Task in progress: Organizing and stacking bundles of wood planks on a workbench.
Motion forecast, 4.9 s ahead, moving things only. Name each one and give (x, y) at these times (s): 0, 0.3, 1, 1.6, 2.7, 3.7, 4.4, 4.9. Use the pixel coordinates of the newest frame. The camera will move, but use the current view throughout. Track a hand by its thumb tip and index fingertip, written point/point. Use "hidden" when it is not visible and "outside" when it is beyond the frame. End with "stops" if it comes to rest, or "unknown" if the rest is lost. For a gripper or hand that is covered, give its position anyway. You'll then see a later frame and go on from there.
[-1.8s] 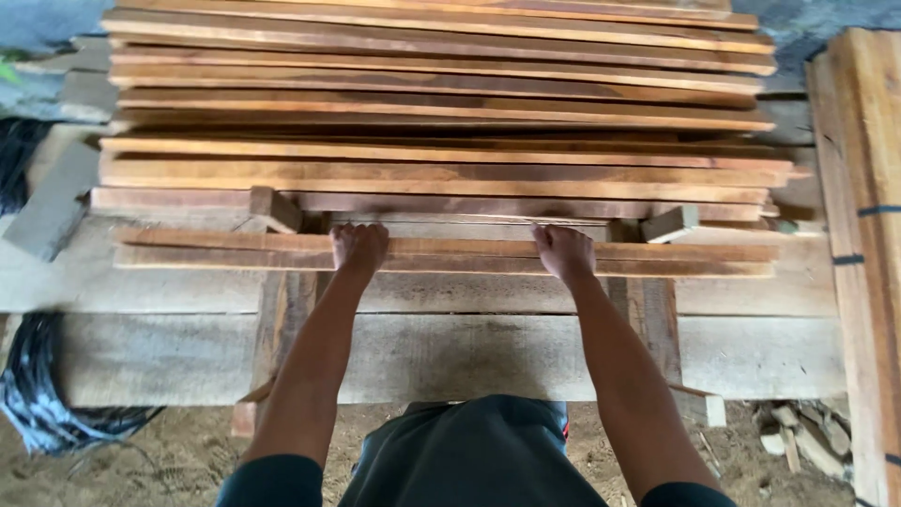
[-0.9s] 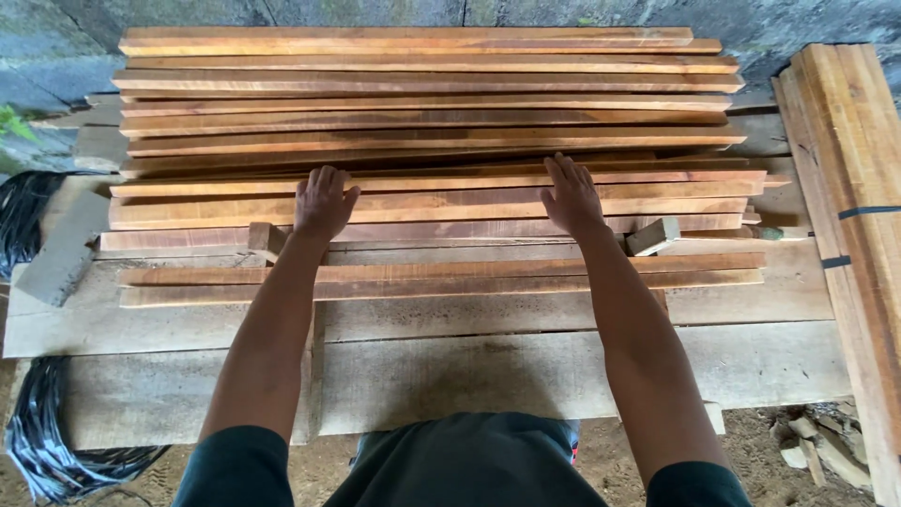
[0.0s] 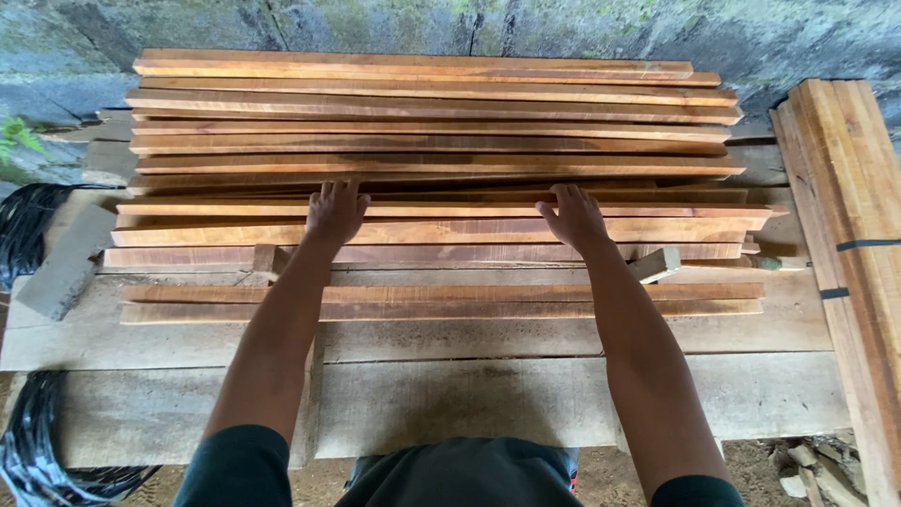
long tan wooden plank: (434, 107) (434, 107) (434, 107) (439, 109) (433, 157) (445, 271) (452, 304) (478, 315)
left hand: (367, 198)/(358, 181) (367, 191)/(356, 181) (363, 160)/(348, 131) (353, 125)/(339, 106) (362, 165)/(360, 134) (367, 282)/(352, 258) (362, 307)/(359, 285) (395, 325)/(372, 301)
right hand: (542, 206)/(554, 192) (553, 191)/(562, 171) (535, 165)/(558, 133) (552, 139)/(565, 112) (559, 166)/(567, 146) (587, 265)/(594, 258) (564, 315)/(575, 290) (568, 319)/(591, 303)

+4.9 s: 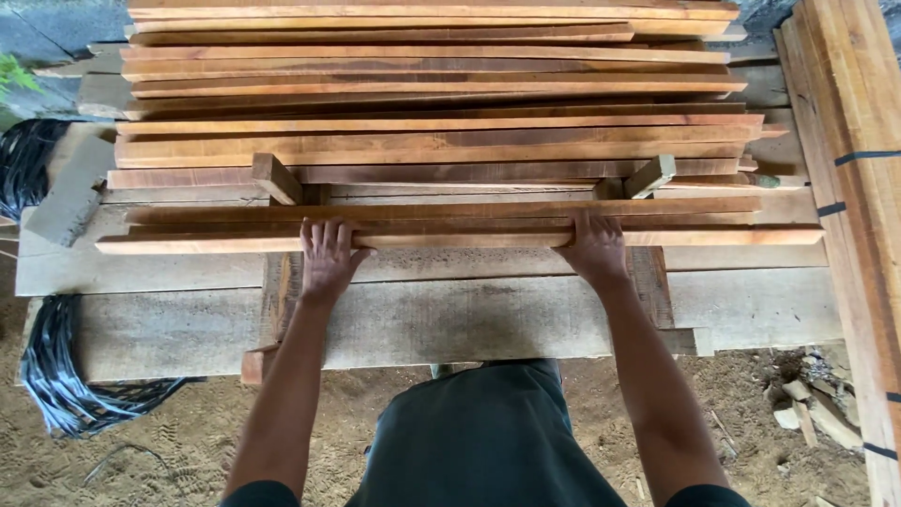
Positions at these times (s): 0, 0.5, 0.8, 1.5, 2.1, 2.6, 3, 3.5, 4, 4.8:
long tan wooden plank: (459, 239) (448, 248) (438, 247) (446, 244) (440, 246) (442, 247) (442, 250) (440, 250) stops
left hand: (375, 251)/(351, 226) (377, 265)/(361, 247) (382, 259)/(365, 242) (375, 258)/(374, 215) (457, 257)/(458, 212) (393, 267)/(390, 205) (382, 225)/(367, 216) (376, 213)/(367, 218) stops
right hand: (554, 247)/(576, 226) (545, 250)/(557, 229) (546, 256)/(556, 235) (546, 250)/(551, 218) (464, 261)/(463, 206) (515, 259)/(515, 198) (522, 231)/(530, 203) (519, 226)/(537, 213) stops

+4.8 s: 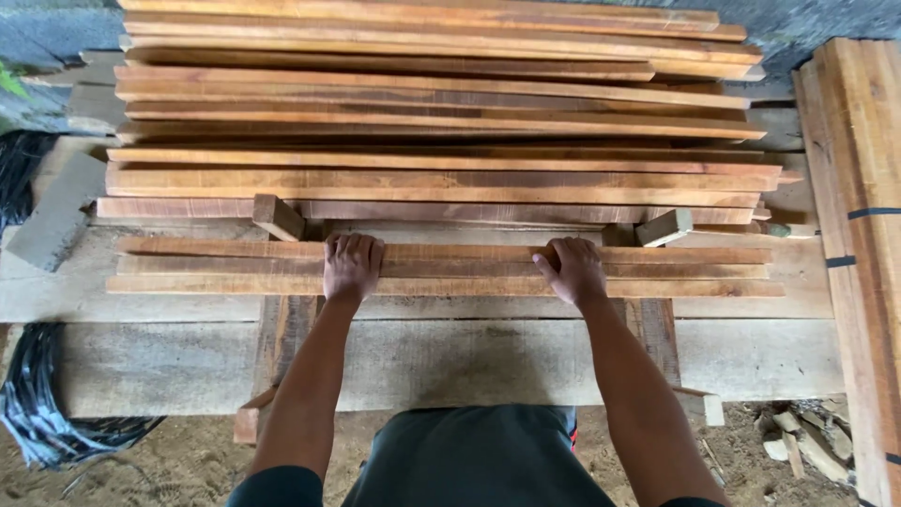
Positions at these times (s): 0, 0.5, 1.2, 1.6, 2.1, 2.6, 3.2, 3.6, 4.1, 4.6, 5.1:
long pinkish wooden plank: (434, 85) (434, 85) (434, 85) (434, 85) (434, 85) (434, 85) (434, 85) (442, 102) (439, 108) (433, 143) (433, 143)
left hand: (385, 243)/(377, 248) (381, 241)/(374, 246) (382, 242)/(373, 247) (385, 246)/(377, 247) (376, 230)/(373, 232) (362, 139)/(348, 122) (358, 104)/(344, 72) (380, 116)/(361, 100) (384, 122)/(363, 98) (363, 52)/(348, 43) (390, 50)/(358, 43)
right hand: (536, 261)/(550, 252) (533, 259)/(549, 249) (534, 259)/(547, 248) (534, 258)/(547, 246) (569, 222)/(574, 226) (566, 148)/(576, 131) (550, 116)/(574, 86) (548, 117)/(570, 106) (553, 122)/(575, 102) (570, 80)/(579, 60) (559, 47)/(576, 46)

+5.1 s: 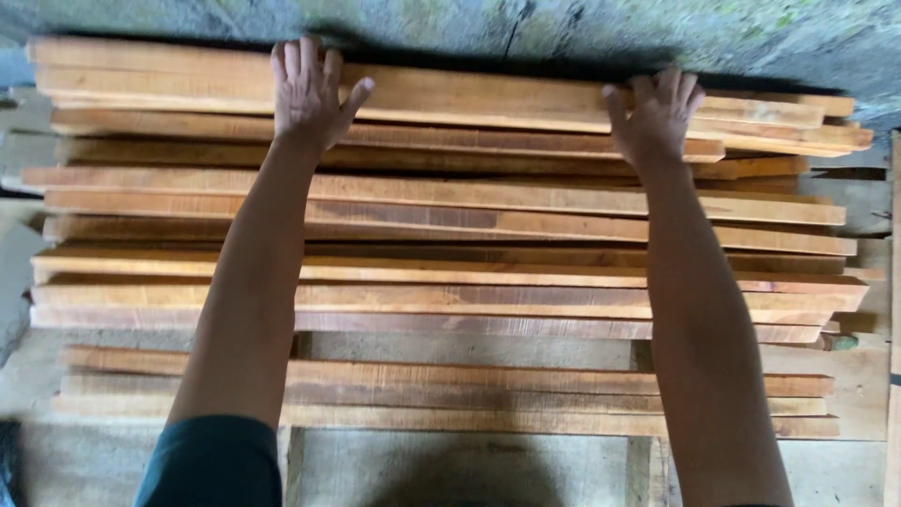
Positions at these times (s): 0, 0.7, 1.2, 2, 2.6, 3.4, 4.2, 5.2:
pale yellow wooden plank: (458, 113) (442, 145) (425, 160) (419, 208) (423, 214) (422, 213) (424, 212) (441, 290)
orange plank with dark knots: (443, 96) (435, 117) (423, 133) (412, 182) (415, 188) (416, 193) (423, 199) (421, 251)
long pinkish wooden plank: (436, 193) (436, 193) (436, 193) (436, 193) (436, 193) (436, 193) (436, 193) (416, 293)
left hand: (371, 78)/(326, 62) (381, 108)/(343, 90) (379, 119)/(349, 110) (387, 185)/(354, 180) (374, 216)/(348, 175) (361, 173)/(332, 152) (352, 202)/(344, 177) (371, 304)/(352, 234)
right hand: (607, 89)/(632, 85) (575, 117)/(613, 104) (575, 138)/(608, 133) (559, 186)/(589, 191) (557, 223)/(593, 184) (562, 178)/(590, 159) (558, 214)/(582, 195) (540, 317)/(563, 255)

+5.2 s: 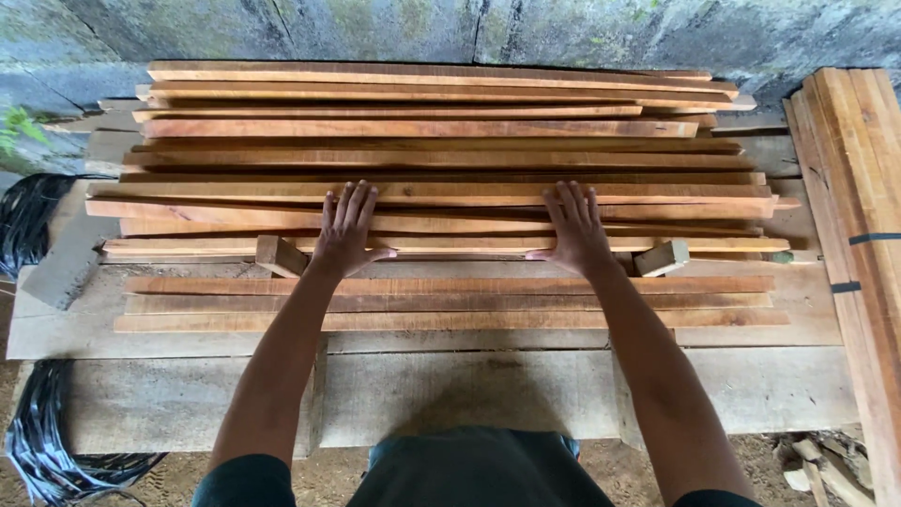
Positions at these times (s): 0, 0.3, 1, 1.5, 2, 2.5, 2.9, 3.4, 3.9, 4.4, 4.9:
pale yellow wooden plank: (448, 245) (442, 244) (478, 222) (477, 194) (469, 255) (452, 296) (457, 296) (457, 292) (458, 275) stops
left hand: (391, 256)/(376, 188) (373, 255)/(374, 232) (370, 245)/(372, 215) (366, 210)/(360, 184) (349, 250)/(347, 251) (382, 310)/(370, 287) (393, 306)/(380, 279) (380, 299)/(372, 281) (375, 288)/(375, 267) (431, 289)/(409, 262) (423, 289)/(404, 267)
right hand: (533, 257)/(541, 189) (524, 252)/(538, 228) (552, 220)/(560, 213) (582, 201)/(598, 174) (594, 255)/(604, 239) (565, 302)/(573, 280) (554, 305)/(566, 281) (562, 297)/(567, 280) (562, 284)/(565, 263) (508, 290)/(528, 269) (538, 295)/(556, 275)

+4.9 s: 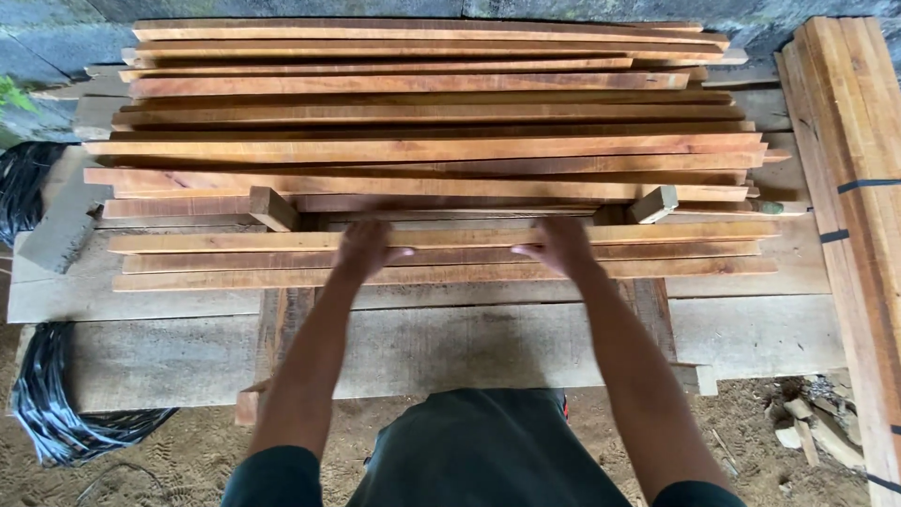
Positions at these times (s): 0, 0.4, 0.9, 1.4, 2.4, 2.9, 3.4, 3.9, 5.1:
long orange-brown wooden plank: (428, 113) (428, 113) (428, 113) (428, 113) (428, 113) (434, 117) (425, 119) (436, 117) (445, 257)
left hand: (406, 251)/(387, 229) (386, 262)/(361, 242) (391, 259)/(370, 243) (370, 230)/(366, 228) (342, 141)/(332, 143) (350, 137)/(344, 115) (334, 120)/(331, 111) (366, 133)/(341, 108) (374, 265)/(363, 244)
right hand: (519, 253)/(537, 234) (539, 256)/(558, 236) (541, 238)/(554, 236) (548, 223)/(552, 224) (541, 136)/(557, 135) (540, 122)/(549, 98) (548, 134)/(559, 114) (559, 135)/(574, 107) (553, 261)/(560, 239)

